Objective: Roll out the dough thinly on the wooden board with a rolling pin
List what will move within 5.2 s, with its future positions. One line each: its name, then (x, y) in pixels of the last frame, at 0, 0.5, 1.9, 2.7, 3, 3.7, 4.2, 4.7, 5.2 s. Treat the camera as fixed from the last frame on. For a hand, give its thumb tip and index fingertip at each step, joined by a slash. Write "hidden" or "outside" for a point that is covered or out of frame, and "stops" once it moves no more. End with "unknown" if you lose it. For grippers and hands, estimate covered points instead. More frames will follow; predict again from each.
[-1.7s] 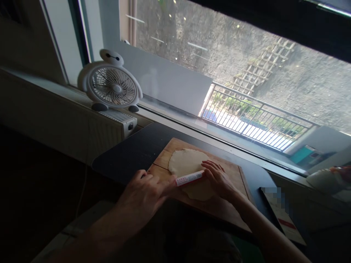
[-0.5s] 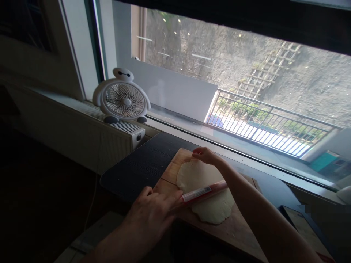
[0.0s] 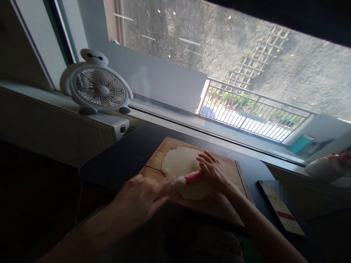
wooden rolling pin with red and white label: (183, 180) (174, 165) (179, 170) (187, 166) (189, 178) (193, 185) (188, 171) (190, 164) (184, 165)
left hand: (166, 194)/(174, 177) (165, 167)/(161, 170) (171, 175)/(167, 171) (181, 170)/(177, 167) (186, 185)/(184, 173) (191, 198)/(190, 180) (187, 174)/(180, 168) (187, 156)/(182, 152) (200, 156)/(194, 150)
right hand: (201, 162)/(195, 157) (188, 145)/(187, 143) (199, 154)/(196, 151) (200, 147)/(201, 142) (210, 163)/(207, 158) (218, 174)/(213, 165) (202, 151)/(201, 148) (204, 149)/(204, 145) (204, 172)/(202, 169)

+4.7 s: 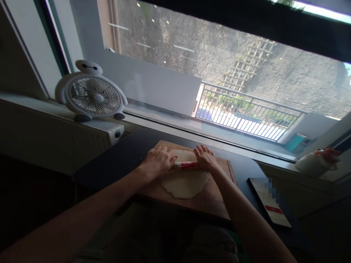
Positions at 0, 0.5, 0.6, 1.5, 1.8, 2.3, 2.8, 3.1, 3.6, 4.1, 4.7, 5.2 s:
wooden rolling pin with red and white label: (182, 166) (177, 167) (177, 169) (191, 164) (208, 167) (214, 171) (210, 162) (214, 161) (214, 168) (211, 162) (212, 164) (215, 166)
left hand: (178, 158)/(174, 155) (192, 158)/(187, 153) (193, 160)/(189, 155) (185, 153)/(182, 155) (200, 152)/(198, 152) (204, 164)/(202, 160) (204, 150)/(203, 148) (209, 155)/(205, 151) (208, 158)/(205, 154) (206, 148)/(203, 147) (208, 154)/(205, 152) (211, 154)/(205, 149)
right hand: (196, 151)/(197, 148) (195, 173)/(194, 170) (197, 174)/(195, 172) (208, 170)/(207, 170) (228, 176)/(224, 172) (232, 176)/(226, 174) (229, 160)/(227, 161) (227, 158)/(226, 160) (228, 165)/(228, 161) (224, 157)/(222, 157) (226, 160)/(223, 158) (229, 164)/(227, 162)

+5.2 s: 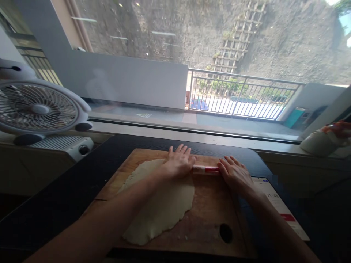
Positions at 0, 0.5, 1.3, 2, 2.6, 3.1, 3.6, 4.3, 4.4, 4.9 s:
wooden rolling pin with red and white label: (204, 170) (211, 176) (214, 193) (214, 200) (137, 185) (150, 181) (159, 179) (151, 197) (151, 200) (142, 189)
left hand: (197, 157)/(191, 150) (203, 156)/(197, 150) (200, 181)/(199, 167) (198, 202)/(201, 180) (159, 173)/(160, 164) (190, 179)/(194, 167) (199, 184)/(200, 168) (195, 215)/(200, 188) (191, 225)/(199, 195) (144, 200)/(146, 182)
right hand: (221, 166)/(220, 162) (232, 173)/(231, 169) (237, 201)/(235, 183) (242, 217)/(238, 192) (176, 182)/(174, 179) (218, 183)/(209, 170) (222, 185)/(215, 172) (225, 184)/(216, 170) (217, 181)/(207, 167) (182, 159)/(179, 150)

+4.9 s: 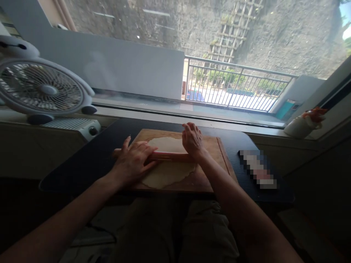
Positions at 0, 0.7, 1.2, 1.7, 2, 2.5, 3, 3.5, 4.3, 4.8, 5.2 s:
wooden rolling pin with red and white label: (156, 156) (158, 148) (158, 154) (160, 153) (159, 154) (163, 144) (165, 142) (162, 145) (163, 145) (172, 144) (170, 145)
left hand: (158, 162)/(157, 151) (158, 151)/(160, 146) (162, 155)/(164, 151) (161, 159)/(166, 151) (162, 159)/(167, 151) (164, 149)/(170, 143) (176, 139)/(172, 143) (177, 141)/(175, 143) (175, 148)/(177, 143) (183, 145)/(186, 144) (183, 139)/(182, 141)
right hand: (186, 133)/(183, 127) (180, 139)/(182, 132) (186, 137)/(186, 141) (184, 144)/(189, 148) (188, 147)/(191, 151) (181, 139)/(180, 133) (184, 133)/(185, 128) (185, 134)/(187, 129) (189, 138)/(188, 139) (196, 143)/(196, 141) (192, 140)/(194, 140)

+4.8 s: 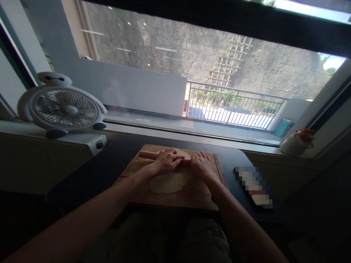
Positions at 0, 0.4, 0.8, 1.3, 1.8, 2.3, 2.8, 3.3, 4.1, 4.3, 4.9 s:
wooden rolling pin with red and white label: (171, 159) (169, 160) (169, 166) (170, 157) (169, 171) (168, 157) (169, 174) (169, 156) stops
left hand: (181, 160)/(184, 159) (181, 155)/(180, 156) (181, 164)/(181, 159) (183, 152)/(179, 145) (179, 178)/(180, 165) (180, 147)/(176, 142) (177, 181)/(180, 168) (179, 147)/(176, 144) (178, 149)/(176, 145) (178, 147)/(175, 144) (172, 161)/(172, 156)
right hand: (193, 158)/(193, 156) (190, 155)/(191, 156) (192, 166)/(194, 158) (187, 152)/(188, 153) (191, 179)/(192, 166) (185, 148)/(187, 147) (190, 182)/(193, 168) (183, 149)/(186, 149) (182, 149)/(185, 148) (181, 148)/(185, 147) (188, 182)/(184, 176)

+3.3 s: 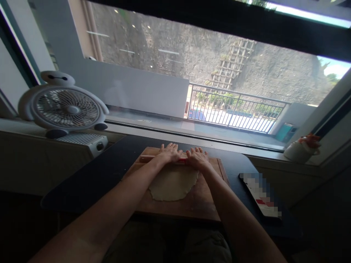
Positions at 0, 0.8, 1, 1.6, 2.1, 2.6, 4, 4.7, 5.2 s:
wooden rolling pin with red and white label: (172, 159) (172, 161) (171, 159) (170, 161) (171, 156) (159, 162) (172, 164) (165, 179) (171, 160)
flat sheet of pale dough: (174, 178) (174, 178) (174, 178) (174, 178) (171, 179) (172, 182) (165, 185) stops
left hand: (183, 151)/(179, 147) (182, 152)/(180, 148) (182, 151)/(179, 147) (176, 165)/(176, 159) (179, 159)/(175, 157) (163, 169)/(161, 163) (186, 165)/(187, 161) (170, 185)/(172, 171) (176, 152)/(174, 150)
right hand: (188, 152)/(189, 152) (186, 152)/(189, 151) (186, 152)/(189, 151) (194, 189)/(189, 182) (179, 195)/(178, 196) (199, 177)/(196, 178) (190, 158)/(191, 152) (189, 185)/(190, 172) (187, 153)/(189, 152)

